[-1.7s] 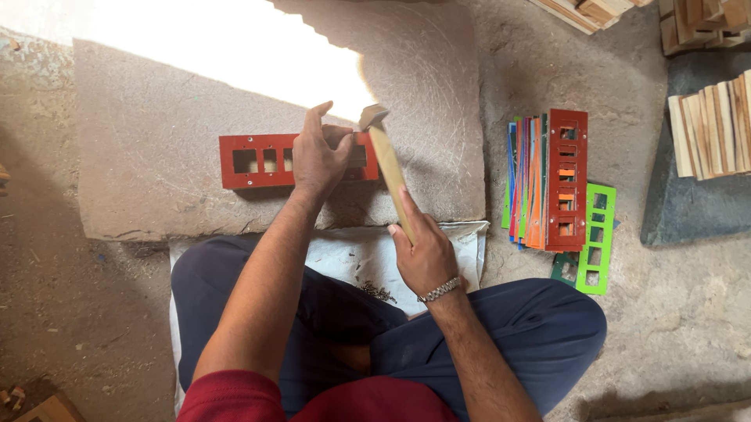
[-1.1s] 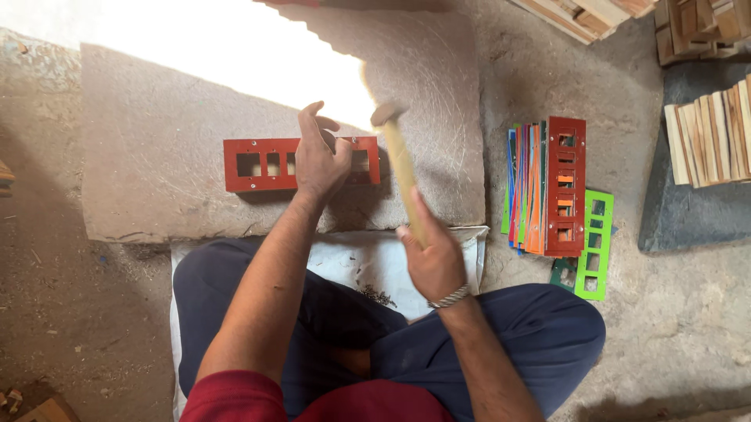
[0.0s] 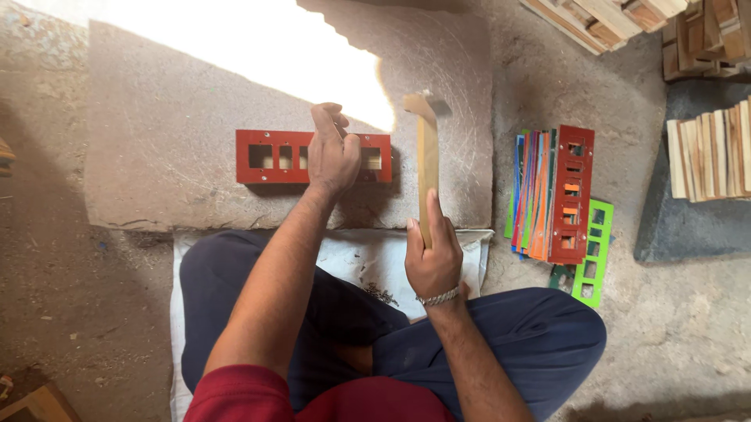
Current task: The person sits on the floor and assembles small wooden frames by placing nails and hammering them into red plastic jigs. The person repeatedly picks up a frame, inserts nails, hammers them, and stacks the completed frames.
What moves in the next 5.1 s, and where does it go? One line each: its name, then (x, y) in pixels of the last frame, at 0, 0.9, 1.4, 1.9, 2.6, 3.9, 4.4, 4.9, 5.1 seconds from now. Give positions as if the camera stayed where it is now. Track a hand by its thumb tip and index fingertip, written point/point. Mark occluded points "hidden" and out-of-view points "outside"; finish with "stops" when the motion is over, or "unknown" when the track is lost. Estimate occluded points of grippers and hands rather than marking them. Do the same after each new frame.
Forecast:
hammer with wooden handle: (427, 158) (447, 233) (446, 235) (443, 229) (406, 210) (302, 161) (305, 165) (443, 121) (304, 149)
left hand: (344, 140)/(334, 109) (362, 261)/(363, 251) (360, 250)/(360, 249) (251, 132)/(257, 131) (264, 134)/(267, 135) (263, 136)/(230, 94) (263, 135)/(224, 92) (235, 139)/(202, 91) (235, 140)/(202, 94)
right hand: (411, 222)/(434, 189) (436, 257)/(452, 227) (436, 259)/(451, 227) (432, 255)/(448, 222) (391, 259)/(417, 212) (326, 224)/(321, 179) (330, 227)/(324, 181) (336, 208)/(332, 187) (327, 218)/(329, 174)

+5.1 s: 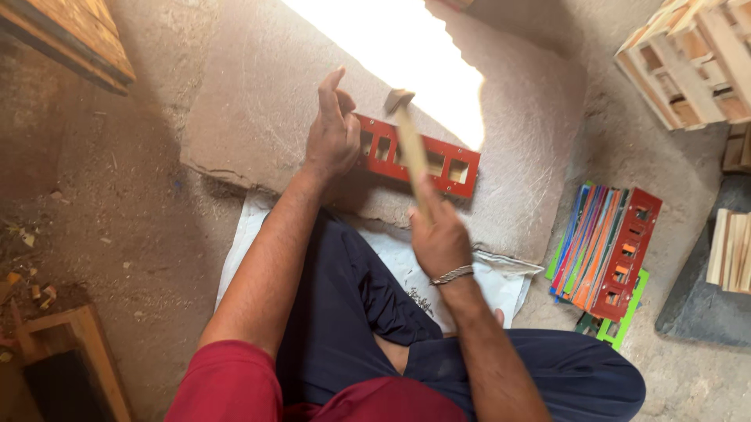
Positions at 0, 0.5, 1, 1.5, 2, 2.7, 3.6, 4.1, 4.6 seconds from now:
hammer with wooden handle: (412, 147) (417, 158) (485, 202) (509, 250) (511, 252) (522, 196) (535, 187) (531, 205) (523, 229)
wooden box with red faceplate: (405, 156) (406, 156) (410, 158) (422, 138) (414, 149) (425, 160) outside outside outside
left hand: (345, 120)/(336, 69) (346, 118)/(339, 70) (387, 132)/(370, 88) (407, 187)/(404, 136) (416, 216)/(404, 177) (403, 231)/(428, 183) (536, 39)/(528, 4) (559, 165)/(565, 141) (655, 200)/(675, 166)
right hand: (413, 218)/(427, 177) (410, 218)/(427, 180) (463, 259)/(494, 223) (495, 266)/(515, 244) (497, 266)/(515, 243) (500, 213)/(530, 177) (519, 209)/(530, 175) (515, 216)/(524, 185) (513, 218)/(531, 182)

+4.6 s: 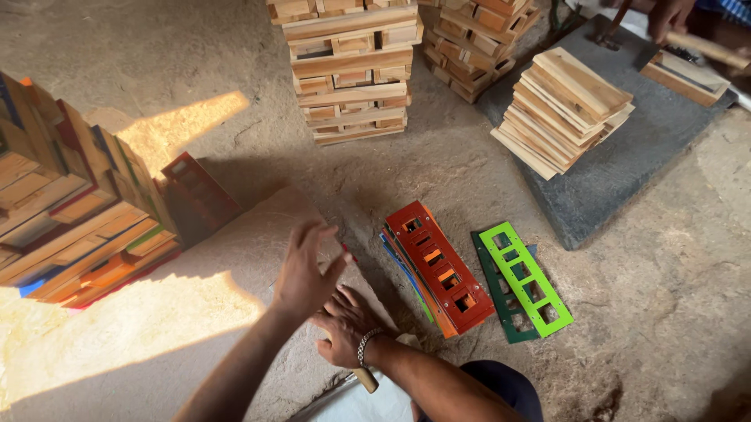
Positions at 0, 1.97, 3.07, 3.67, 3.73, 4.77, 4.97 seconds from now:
hammer with wooden handle: (340, 340) (293, 76) (363, 415) (366, 413) (370, 414) (249, 361) (286, 355)
open wooden box frame: hidden (294, 79) (277, 280) (249, 344) (238, 360) (190, 397) (192, 395)
left hand: (345, 261)/(330, 230) outside (260, 335)/(235, 286) (228, 354)/(227, 354) (216, 373)/(211, 361) (177, 413)/(169, 398) (175, 413)/(171, 403)
right hand: (323, 343)/(306, 308) (349, 145)/(339, 93) outside outside/(369, 404) outside/(371, 404) outside/(259, 391) (303, 414)/(295, 370)

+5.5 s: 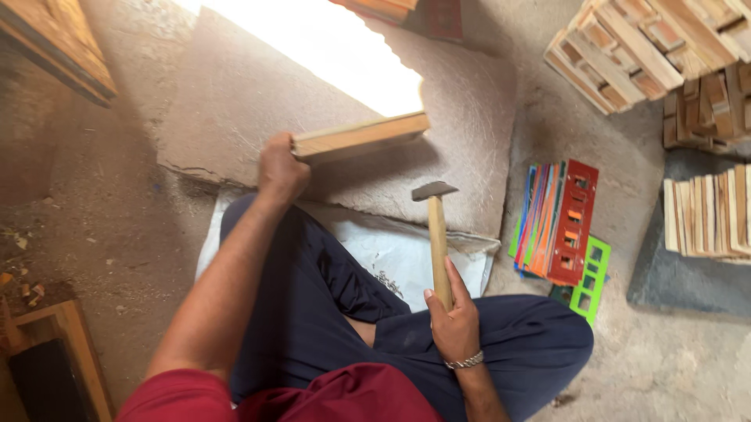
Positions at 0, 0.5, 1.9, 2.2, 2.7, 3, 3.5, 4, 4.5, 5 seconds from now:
hammer with wooden handle: (438, 244) (372, 185) (472, 209) stops
open wooden box frame: (358, 136) (390, 134) (372, 140) (373, 143) stops
red faceplate with cutouts: (573, 222) (573, 222) (576, 214) (578, 217) (383, 145) (371, 142) (375, 144) stops
left hand: (300, 158)/(299, 142) (344, 160)/(333, 140) (333, 156)/(342, 154) (337, 155)/(342, 152) (305, 122)/(309, 121) (309, 128)/(313, 125) (314, 132)/(314, 127) (312, 132)/(313, 126) (313, 129)/(313, 126) (392, 278)/(389, 273)
right hand: (428, 286)/(449, 251) (379, 238)/(388, 200) (539, 243)/(592, 222) (551, 243)/(603, 225) (412, 184)/(418, 128) (400, 184)/(416, 123) (414, 186)/(422, 127) (408, 180)/(455, 138) (410, 183)/(456, 146) (441, 258)/(487, 235)

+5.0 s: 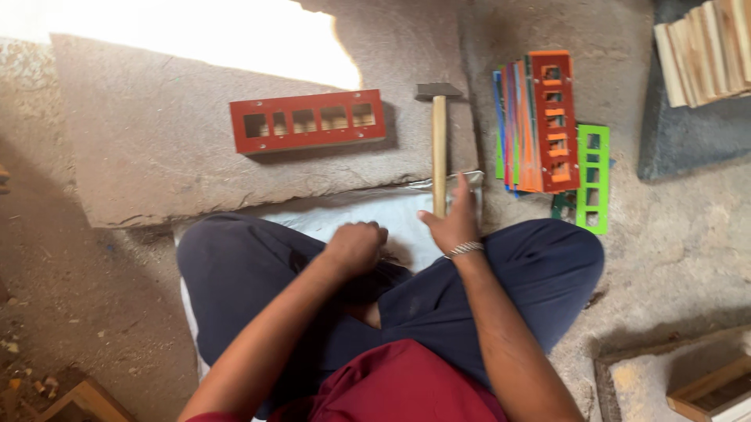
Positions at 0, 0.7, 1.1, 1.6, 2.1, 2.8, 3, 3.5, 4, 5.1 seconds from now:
hammer with wooden handle: (439, 152) (438, 150) (435, 149) (434, 145) (438, 143) (405, 135) (399, 133) (401, 125) (395, 133) (406, 115)
left hand: (379, 251)/(375, 246) (392, 244)/(392, 243) (346, 110)/(351, 112) (360, 88)/(359, 94) (359, 93)/(357, 100) (357, 95)/(358, 85) (356, 96)/(347, 55) (355, 97)/(333, 47) (355, 93)/(330, 42) (333, 92)/(324, 52)
right hand: (422, 214)/(462, 171) (424, 203)/(459, 167) (420, 200)/(453, 164) (419, 189)/(446, 159) (437, 164)/(430, 159) (409, 190)/(423, 150) (409, 186)/(419, 145) (409, 183)/(418, 141) (408, 188)/(416, 147) (415, 168)/(416, 158)

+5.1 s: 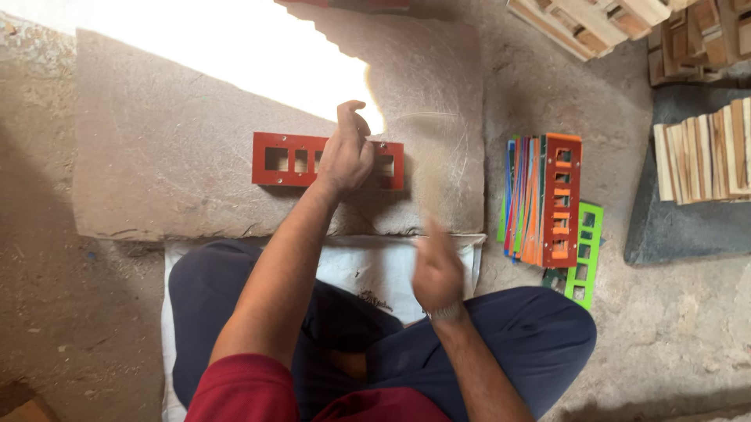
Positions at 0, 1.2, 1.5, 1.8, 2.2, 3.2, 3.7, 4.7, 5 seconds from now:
hammer with wooden handle: (432, 182) (449, 236) (456, 227) (462, 229) (462, 229) (460, 233) (460, 229) (457, 229) (431, 237)
open wooden box frame: (329, 164) (331, 166) (332, 166) (357, 167) stops
red faceplate with cutouts: (329, 162) (331, 162) (332, 162) (358, 164) stops
left hand: (360, 140)/(359, 102) (333, 142)/(336, 101) (271, 194)/(279, 115) (302, 193)/(303, 113) (369, 261)/(367, 217) (392, 299)/(383, 292) (325, 180)/(328, 174) (310, 145)/(313, 141) (314, 142)/(312, 141)
right hand: (436, 238)/(438, 228) (434, 265)/(458, 231) (447, 253)/(462, 225) (453, 250)/(467, 225) (452, 252)/(466, 225) (451, 256)/(465, 228) (449, 254)/(464, 227) (446, 248)/(456, 223) (416, 274)/(443, 238)

